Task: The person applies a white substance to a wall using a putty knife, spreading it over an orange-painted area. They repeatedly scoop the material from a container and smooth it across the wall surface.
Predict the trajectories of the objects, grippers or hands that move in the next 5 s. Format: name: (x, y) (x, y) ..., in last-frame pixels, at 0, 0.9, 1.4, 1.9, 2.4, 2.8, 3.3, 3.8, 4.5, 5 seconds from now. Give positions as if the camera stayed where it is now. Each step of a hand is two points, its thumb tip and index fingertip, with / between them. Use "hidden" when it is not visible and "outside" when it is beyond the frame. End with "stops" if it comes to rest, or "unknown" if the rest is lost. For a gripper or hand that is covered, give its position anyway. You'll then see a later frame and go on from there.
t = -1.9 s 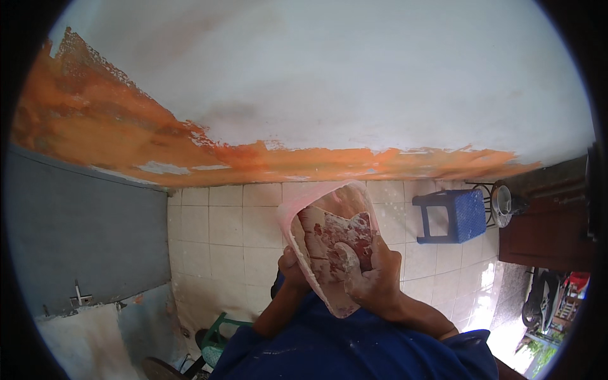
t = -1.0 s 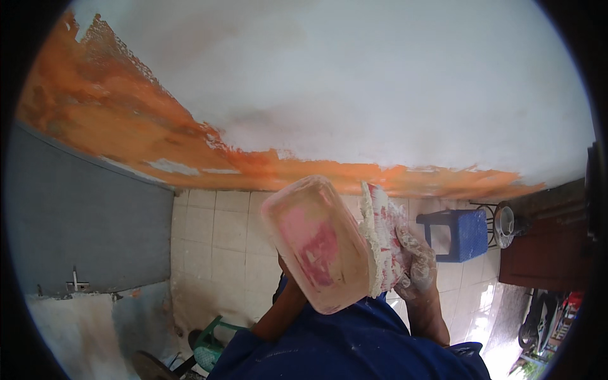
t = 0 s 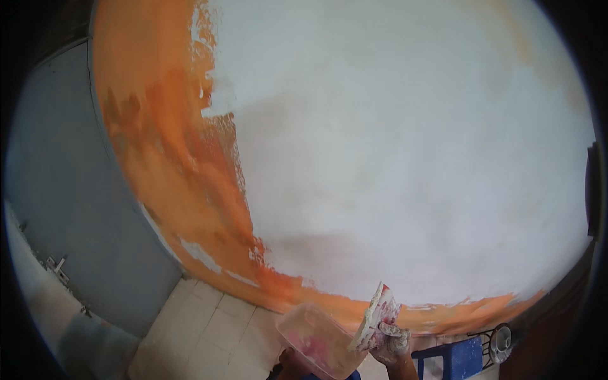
pink plastic tub: (319, 342) (295, 312) (375, 317) (398, 334) (410, 362) (468, 351) (479, 353) (472, 357) (444, 370) (426, 371)
red putty scraper: (377, 318) (361, 329) (443, 321) (456, 329) (463, 339) (500, 342) (523, 335) (480, 357) (452, 368) (435, 368)
left hand: (308, 342)/(308, 331) (306, 308)/(313, 298) (382, 314)/(382, 303) (410, 328)/(407, 317) (419, 359)/(412, 347) (467, 349)/(464, 337) (466, 348)/(472, 337) (460, 352)/(465, 342) (434, 368)/(437, 361) (410, 366)/(414, 360)
right hand: (387, 324)/(375, 308) (366, 337)/(364, 330) (438, 330)/(434, 323) (457, 337)/(453, 330) (465, 348)/(460, 341) (502, 347)/(500, 338) (523, 341)/(529, 328) (521, 342)/(525, 336) (438, 377)/(437, 375) outside/(429, 378)

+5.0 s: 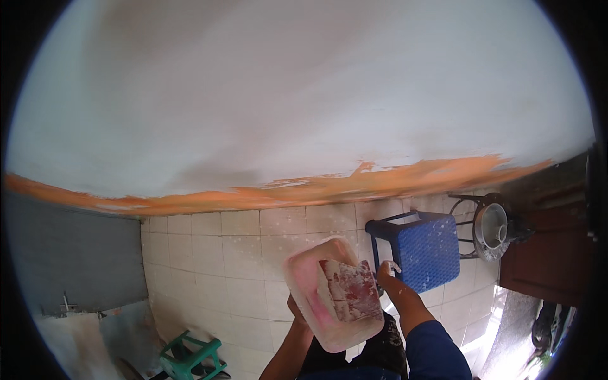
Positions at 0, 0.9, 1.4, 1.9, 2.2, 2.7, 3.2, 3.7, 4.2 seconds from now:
pink plastic tub: (333, 294) (279, 305) (284, 329) (249, 324) (219, 326) (80, 332) hidden hidden hidden
red putty scraper: (351, 290) (295, 302) (300, 326) (265, 326) (238, 328) (99, 353) hidden hidden hidden
blue plastic stool: (418, 251) (365, 261) (328, 273) (298, 311) hidden hidden hidden hidden hidden
left hand: (298, 285)/(311, 272) (247, 299)/(259, 286) (257, 326)/(269, 312) (211, 319)/(225, 301) (166, 310)/(189, 289) (36, 275)/(58, 221) unknown
right hand: (387, 281)/(387, 275) (393, 241)/(417, 243) (349, 265)/(375, 245) (405, 257)/(401, 269) (443, 279)/(433, 275) unknown

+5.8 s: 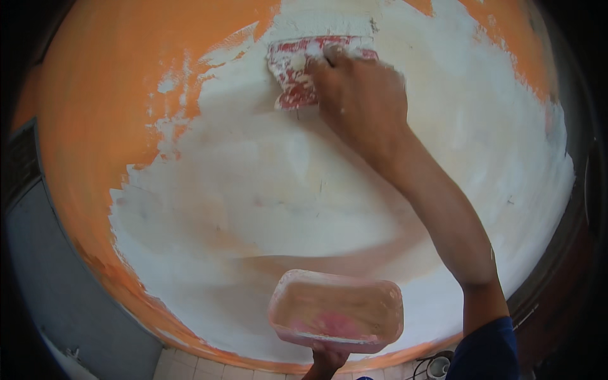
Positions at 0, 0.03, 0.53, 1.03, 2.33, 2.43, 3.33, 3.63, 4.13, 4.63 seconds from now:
pink plastic tub: (335, 312) (335, 311) (328, 315) (316, 325) (307, 333) (306, 333) (295, 345) (302, 343) (301, 344) (292, 349)
red putty scraper: (313, 68) (314, 77) (321, 29) (322, 157) (311, 71) (309, 103) (323, 75) (306, 66) (310, 72) (312, 173)
left hand: (313, 346)/(331, 317) (313, 346)/(330, 316) (304, 347)/(319, 315) (311, 355)/(310, 326) (312, 362)/(289, 337) (302, 360)/(290, 337) (273, 371)/(285, 339) (281, 369)/(291, 340) (280, 369)/(292, 341) (273, 374)/(279, 344)
right hand: (323, 81)/(328, 76) (327, 91)/(329, 85) (351, 48)/(357, 50) (333, 171)/(330, 159) (326, 90)/(330, 87) (330, 124)/(326, 118) (360, 96)/(357, 84) (314, 85)/(317, 81) (328, 99)/(330, 96) (343, 191)/(344, 173)

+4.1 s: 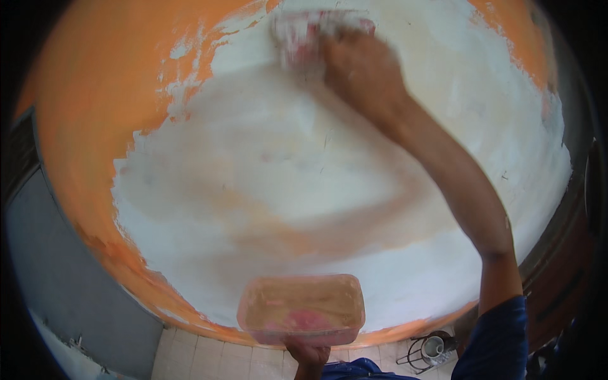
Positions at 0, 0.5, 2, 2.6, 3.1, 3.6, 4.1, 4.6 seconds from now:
pink plastic tub: (301, 310) (293, 315) (290, 320) (295, 317) (298, 312) (301, 310) (297, 309) (295, 311)
red putty scraper: (313, 36) (315, 126) hidden (393, 57) (325, 136) (328, 67) (319, 37) (317, 48)
left hand: (281, 337)/(292, 307) (273, 342)/(279, 310) (272, 348)/(275, 317) (274, 345)/(279, 316) (283, 338)/(284, 309) (279, 335)/(289, 305) (277, 336)/(283, 308) (275, 339)/(283, 307)
right hand: (331, 61)/(332, 59) (345, 143)/(345, 126) (365, 29)/(354, 16) (405, 81)/(382, 54) (341, 157)/(337, 138) (318, 96)/(331, 85) (330, 65)/(336, 58) (324, 72)/(336, 74)

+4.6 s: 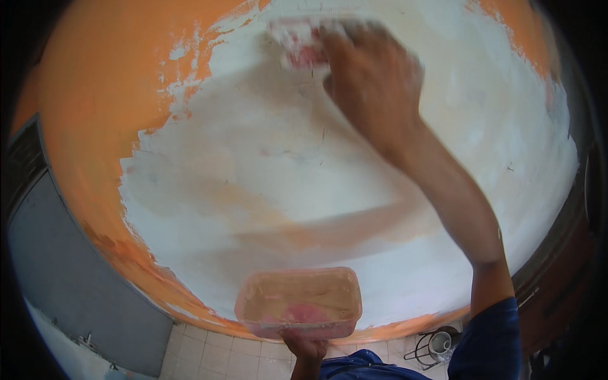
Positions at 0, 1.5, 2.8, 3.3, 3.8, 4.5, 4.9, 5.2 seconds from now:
red putty scraper: (310, 42) outside (287, 107) (303, 65) (320, 31) (324, 86) outside (319, 150)
left hand: (278, 331)/(287, 299) (283, 330)/(284, 307) (274, 342)/(276, 311) (308, 336)/(277, 320) (303, 334)/(278, 318) (313, 327)/(284, 310) (314, 332)/(279, 317) (314, 334)/(278, 320)
right hand: (317, 65)/(330, 66) (329, 12)/(336, 17) (286, 116)/(285, 103) (299, 86)/(307, 78) (336, 51)/(334, 36) (332, 126)/(333, 118) (338, 7)/(347, 14) (324, 161)/(321, 141)

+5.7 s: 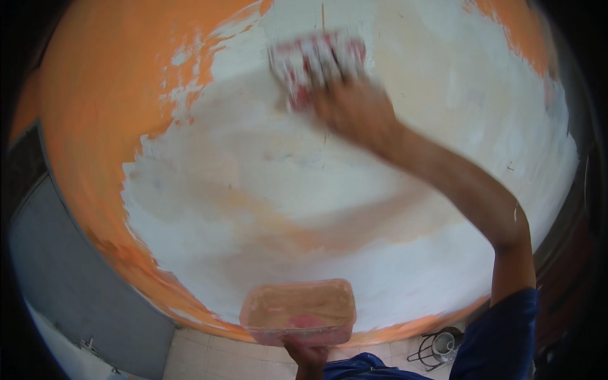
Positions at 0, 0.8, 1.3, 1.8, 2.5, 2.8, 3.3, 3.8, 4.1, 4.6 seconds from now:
pink plastic tub: (298, 313) (296, 313) (295, 315) (313, 311) (328, 319) (328, 322) (343, 323) (339, 316) (333, 316) (331, 320)
red putty scraper: (314, 66) (327, 137) (330, 150) (360, 212) (361, 307) (401, 281) (393, 238) outside (323, 83) hidden
left hand: (317, 334)/(284, 318) (279, 339)/(282, 309) (283, 337)/(283, 315) (293, 336)/(297, 308) (289, 321)/(306, 305) (288, 321)/(304, 307) (303, 324)/(317, 311) (300, 317)/(314, 300) (295, 318)/(313, 304) (292, 319)/(310, 302)
right hand: (315, 96)/(324, 93) (358, 151)/(345, 131) (350, 174)/(339, 149) (405, 199)/(395, 202) (386, 318)/(365, 309) (415, 292)/(402, 281) (413, 227)/(406, 214) (355, 4)/outside (322, 118)/(327, 108) outside

